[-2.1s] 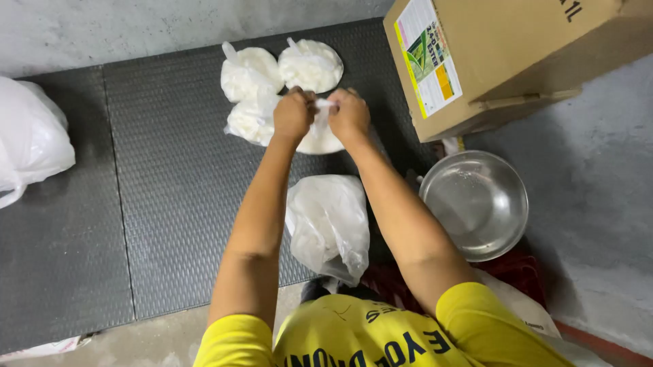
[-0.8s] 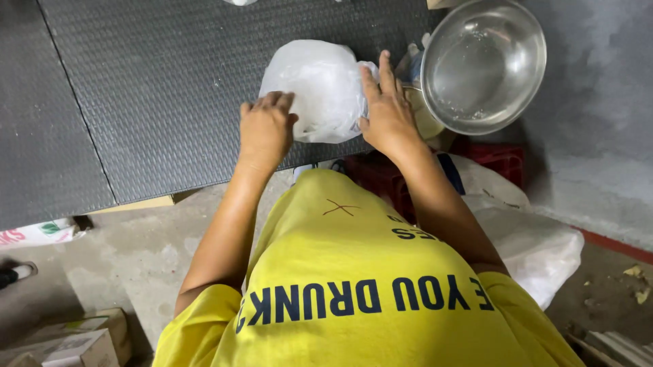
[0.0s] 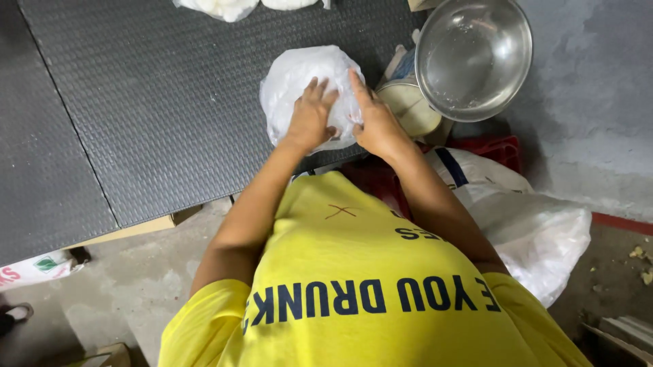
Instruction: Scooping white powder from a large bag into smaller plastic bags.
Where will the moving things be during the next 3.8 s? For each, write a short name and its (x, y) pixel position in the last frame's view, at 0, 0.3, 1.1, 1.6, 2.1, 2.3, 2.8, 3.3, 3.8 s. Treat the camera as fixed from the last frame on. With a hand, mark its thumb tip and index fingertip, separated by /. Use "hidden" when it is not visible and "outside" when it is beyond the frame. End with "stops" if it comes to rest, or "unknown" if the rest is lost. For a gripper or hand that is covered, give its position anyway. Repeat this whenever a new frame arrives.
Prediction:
bundle of empty plastic bags: (310, 97) (325, 102) (299, 120) (276, 108) (275, 98) (271, 93) (244, 72) (250, 88) (250, 88)
thin translucent plastic bag: hidden hidden hidden hidden hidden (237, 87) (231, 91) (314, 117) (392, 118)
left hand: (333, 122)/(335, 94) (329, 98)/(331, 92) (308, 78)/(300, 75) (273, 145)/(252, 103) (257, 111)/(254, 99) (216, 87)/(223, 81) (181, 78)/(191, 65) (273, 97)/(287, 85) (397, 128)/(334, 41)
right hand: (357, 126)/(356, 68) (368, 132)/(377, 79) (314, 139)/(301, 111) (317, 121)/(295, 82) (295, 124)/(281, 115) (301, 124)/(286, 108) (298, 124)/(292, 108) (339, 95)/(335, 92) (469, 78)/(470, 72)

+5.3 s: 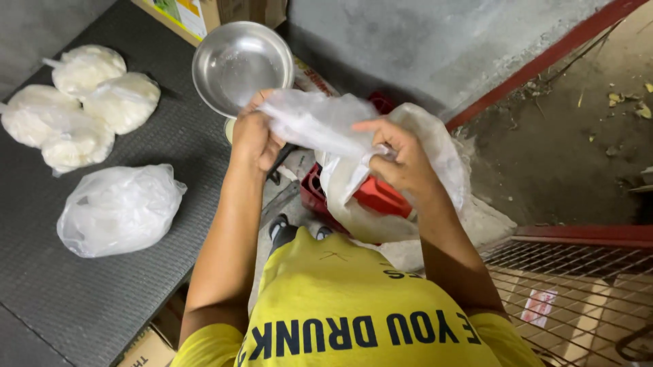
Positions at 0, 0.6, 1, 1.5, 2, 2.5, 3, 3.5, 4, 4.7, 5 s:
thin translucent plastic bag: (319, 122) (298, 101) (319, 93) (307, 90) (318, 93) (323, 102) (327, 112) (333, 97) (333, 100) (327, 96) (246, 82)
left hand: (275, 104)/(282, 92) (248, 75)/(267, 71) (268, 82)/(282, 78) (253, 86)/(263, 76) (300, 111)/(304, 70) (275, 103)/(279, 98) (277, 108)/(282, 88) (319, 125)/(318, 104) (316, 137)/(314, 114) (324, 145)/(327, 122) (378, 155)/(387, 118)
right hand: (375, 160)/(360, 132) (366, 128)/(361, 104) (381, 66)/(379, 64) (359, 98)/(356, 88) (350, 101)/(348, 55) (353, 106)/(357, 74) (321, 146)/(326, 123) (341, 120)/(350, 103) (348, 132)/(347, 96) (343, 147)/(336, 130) (401, 180)/(402, 165)

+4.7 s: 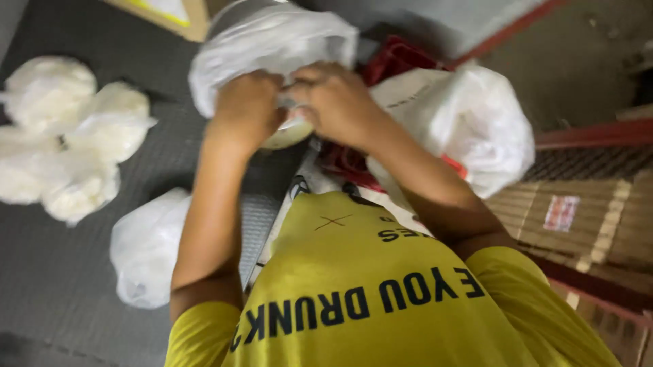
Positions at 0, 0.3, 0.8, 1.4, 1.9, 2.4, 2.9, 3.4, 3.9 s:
thin translucent plastic bag: (273, 56) (177, 68) (177, 68) (177, 68) (177, 68) (177, 68) (177, 68) (203, 72) (206, 79)
red plastic scoop: (454, 167) (454, 167) (371, 137) (384, 129) (363, 128) (385, 132) (337, 110) (232, 65) (224, 59)
left hand: (285, 115)/(281, 88) (340, 112)/(337, 66) (352, 144)/(360, 106) (320, 136)/(332, 105) (322, 138)/(335, 112) (314, 131)/(327, 110) (236, 137)/(235, 106) (234, 121)/(227, 97) (237, 117)/(247, 114)
right hand: (305, 112)/(291, 94) (375, 131)/(371, 114) (380, 156)/(382, 133) (396, 139)/(400, 123) (374, 137)/(381, 124) (413, 148)/(423, 138) (376, 123)/(387, 111) (258, 69)/(253, 47) (237, 53)/(249, 55)

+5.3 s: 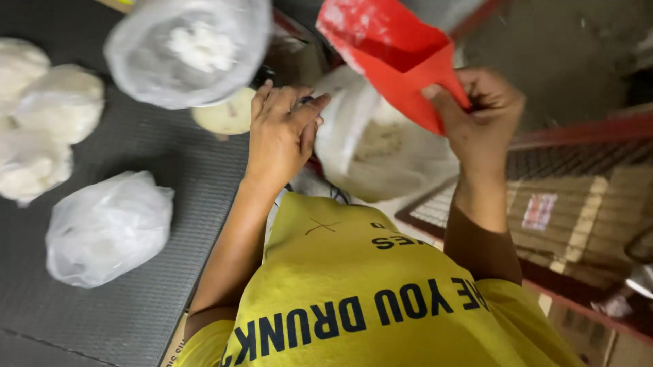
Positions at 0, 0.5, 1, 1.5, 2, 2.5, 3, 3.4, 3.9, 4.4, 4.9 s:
thin translucent plastic bag: (189, 49) (189, 49) (189, 49) (189, 49) (189, 49) (189, 49) (189, 49) (189, 49) (189, 49) (189, 49) (144, 77)
red plastic scoop: (393, 56) (406, 110) (376, 107) (369, 115) (385, 126) (386, 127) (366, 128) (373, 132) (359, 113) (219, 24) (223, 33)
left hand: (315, 121)/(325, 99) (327, 137)/(336, 94) (315, 130)/(331, 88) (316, 135)/(331, 91) (309, 138)/(325, 90) (304, 138)/(323, 94) (303, 139)/(322, 96) (302, 140)/(319, 94) (262, 131)/(265, 99) (167, 94)/(159, 63) (204, 100)/(213, 95)
right hand: (434, 84)/(443, 87) (423, 127)/(432, 115) (378, 124)/(387, 118) (381, 130)/(389, 122) (401, 146)/(410, 146) (398, 136)/(406, 129) (376, 141)/(380, 129) (399, 148)/(405, 143) (401, 132)/(407, 129) (255, 40)/(273, 24) (251, 40)/(251, 20)

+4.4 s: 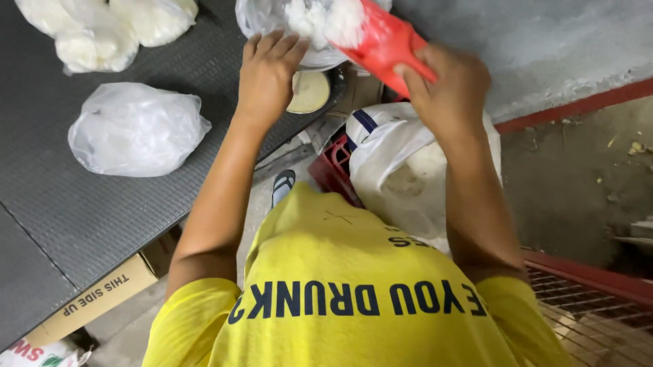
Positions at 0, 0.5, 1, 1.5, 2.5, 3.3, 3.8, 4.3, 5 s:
thin translucent plastic bag: (301, 25) (319, 49) (327, 57) (331, 59) (304, 21) stops
red plastic scoop: (380, 43) (369, 50) (375, 61) (367, 66) (444, 101) (450, 181) (422, 164) (431, 172) (455, 136)
left hand: (289, 68)/(301, 43) (313, 88)/(321, 88) (317, 98)/(327, 97) (323, 99)/(332, 99) (368, 118)/(388, 111) (406, 153)/(433, 139) (403, 148)/(427, 136) (397, 148)/(420, 137) (344, 121)/(371, 99)
right hand: (399, 67)/(418, 64) (386, 65)/(397, 52) (392, 79)/(400, 62) (380, 79)/(389, 69) (462, 129)/(474, 134) (458, 197)/(467, 191) (424, 177)/(433, 174) (441, 191)/(451, 192) (485, 170)/(494, 174)

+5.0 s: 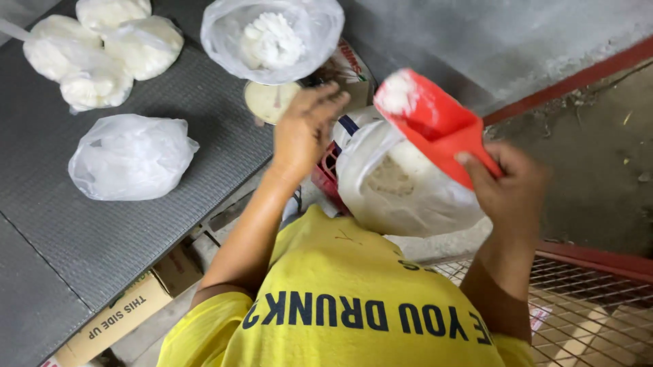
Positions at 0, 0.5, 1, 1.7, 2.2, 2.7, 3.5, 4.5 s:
thin translucent plastic bag: (271, 37) (278, 44) (287, 42) (292, 49) (293, 48) (286, 18) stops
red plastic scoop: (434, 124) (325, 50) (325, 25) (336, 45) (340, 63) (379, 99) (440, 148) (375, 159)
left hand: (323, 122)/(345, 98) (276, 96)/(289, 77) (287, 90)/(296, 87) (295, 87)/(307, 87) (291, 86)/(305, 86) (300, 95)/(311, 84) (364, 134)/(378, 117) (355, 136)/(376, 118)
right hand: (466, 155)/(476, 158) (341, 62)/(354, 43) (342, 31)/(345, 31) (358, 56)/(362, 51) (359, 80)/(369, 72) (401, 123)/(408, 130) (456, 178)/(462, 184) (379, 174)/(386, 168)

